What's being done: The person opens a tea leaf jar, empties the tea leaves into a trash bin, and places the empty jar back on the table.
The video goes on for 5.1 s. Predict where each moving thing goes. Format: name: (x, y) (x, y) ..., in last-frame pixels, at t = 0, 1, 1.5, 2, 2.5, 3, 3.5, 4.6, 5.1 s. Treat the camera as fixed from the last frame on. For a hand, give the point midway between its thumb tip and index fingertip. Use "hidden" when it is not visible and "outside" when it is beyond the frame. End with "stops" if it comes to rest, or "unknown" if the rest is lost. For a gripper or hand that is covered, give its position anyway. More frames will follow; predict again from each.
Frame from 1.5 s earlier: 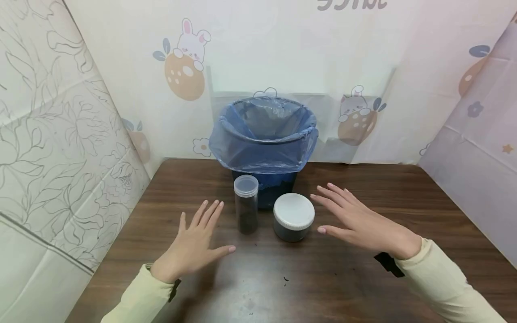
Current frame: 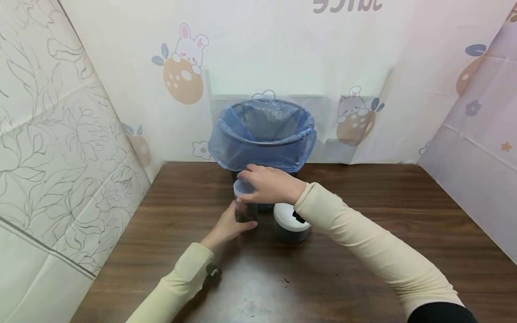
tall clear plastic jar: (246, 208) (249, 206) (258, 208) (265, 220) (269, 224) (271, 226) (270, 228) (270, 234) (268, 234)
small translucent lid: (243, 187) (254, 188) (273, 198) (287, 211) (296, 216) (299, 220) (299, 222) (298, 228) (296, 228)
left hand: (259, 214) (257, 218) (261, 224) (267, 231) (270, 234) (269, 235) (269, 236) (268, 240) (266, 240)
right hand: (246, 189) (256, 192) (276, 202) (295, 214) (300, 210) (301, 222) stops

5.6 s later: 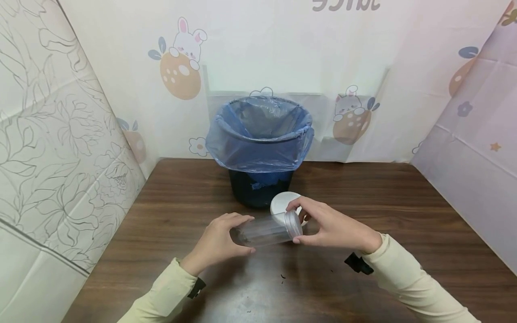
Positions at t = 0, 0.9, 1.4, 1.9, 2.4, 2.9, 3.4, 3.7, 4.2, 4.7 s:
tall clear plastic jar: (265, 231) (257, 231) (253, 231) (251, 232) (252, 233) (247, 228) (243, 210) (239, 191) (237, 163) (238, 136)
small translucent lid: (294, 225) (327, 221) (347, 222) (348, 222) (344, 226) stops
left hand: (262, 237) (254, 237) (250, 239) (248, 239) (249, 240) (245, 236) (239, 219) (237, 201) (234, 174) (236, 149)
right hand: (298, 226) (332, 223) (351, 226) (351, 225) (346, 231) (346, 227) (341, 193) (336, 176) (333, 147) (329, 122)

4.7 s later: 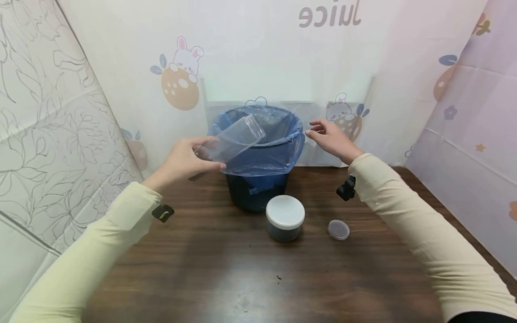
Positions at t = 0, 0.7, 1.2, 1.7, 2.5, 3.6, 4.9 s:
tall clear plastic jar: (232, 141) (232, 115) (237, 112) (236, 113) (235, 117) stops
left hand: (230, 153) (229, 126) (231, 117) (227, 116) (228, 117) (228, 113) (226, 104)
right hand: (317, 127) (301, 109) (301, 120) stops

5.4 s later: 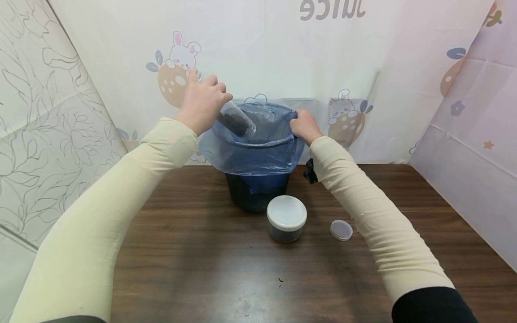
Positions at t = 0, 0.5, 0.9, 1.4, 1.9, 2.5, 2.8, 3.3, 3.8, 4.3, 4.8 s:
tall clear plastic jar: (230, 114) (235, 117) (238, 115) (234, 119) (233, 120) (233, 114) (237, 114) (236, 117) (232, 145) (236, 186) (237, 208)
left hand: (228, 98) (233, 99) (235, 96) (233, 99) (236, 106) (226, 105) (228, 110) (230, 126) (240, 158) (250, 197) (252, 215)
right hand: (305, 113) (304, 114) (305, 112) (305, 112) (305, 113) (295, 104) (277, 108) (265, 101) (247, 114) (235, 161) (235, 186)

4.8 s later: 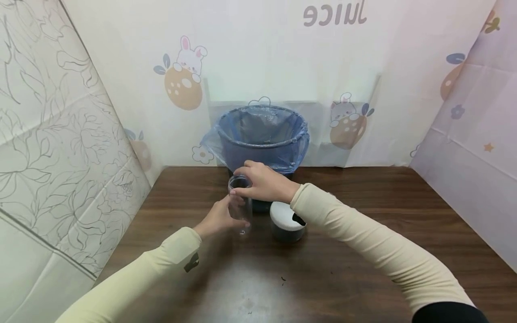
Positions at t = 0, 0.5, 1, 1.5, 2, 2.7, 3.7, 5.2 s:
short wide tea jar: (288, 231) (288, 231) (288, 231) (288, 231) (288, 231) (286, 230) (285, 231) (277, 233)
left hand: (255, 213) (254, 215) (253, 215) (234, 230) (271, 248) (290, 230) (295, 228) (285, 231)
right hand: (240, 184) (240, 190) (244, 188) (272, 197) (285, 210) (288, 216) (291, 220) (289, 230)

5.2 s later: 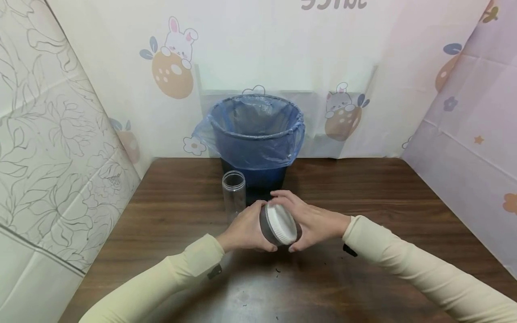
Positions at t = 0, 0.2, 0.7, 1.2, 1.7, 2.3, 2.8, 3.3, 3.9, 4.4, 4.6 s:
short wide tea jar: (272, 227) (272, 227) (271, 227) (270, 228) (269, 228) (270, 228) (269, 230) (268, 231) (267, 231) (262, 219) (261, 205)
white round lid: (282, 223) (282, 223) (280, 225) (280, 225) (282, 225) (298, 200) (304, 198) (305, 205) stops
left hand: (281, 225) (281, 227) (279, 228) (278, 229) (277, 229) (276, 229) (275, 232) (274, 234) (273, 233) (266, 224) (265, 210)
right hand: (285, 225) (285, 206) (284, 230) (282, 216) (285, 228) (300, 201) (306, 198) (307, 206) (307, 203) (313, 171) (318, 153)

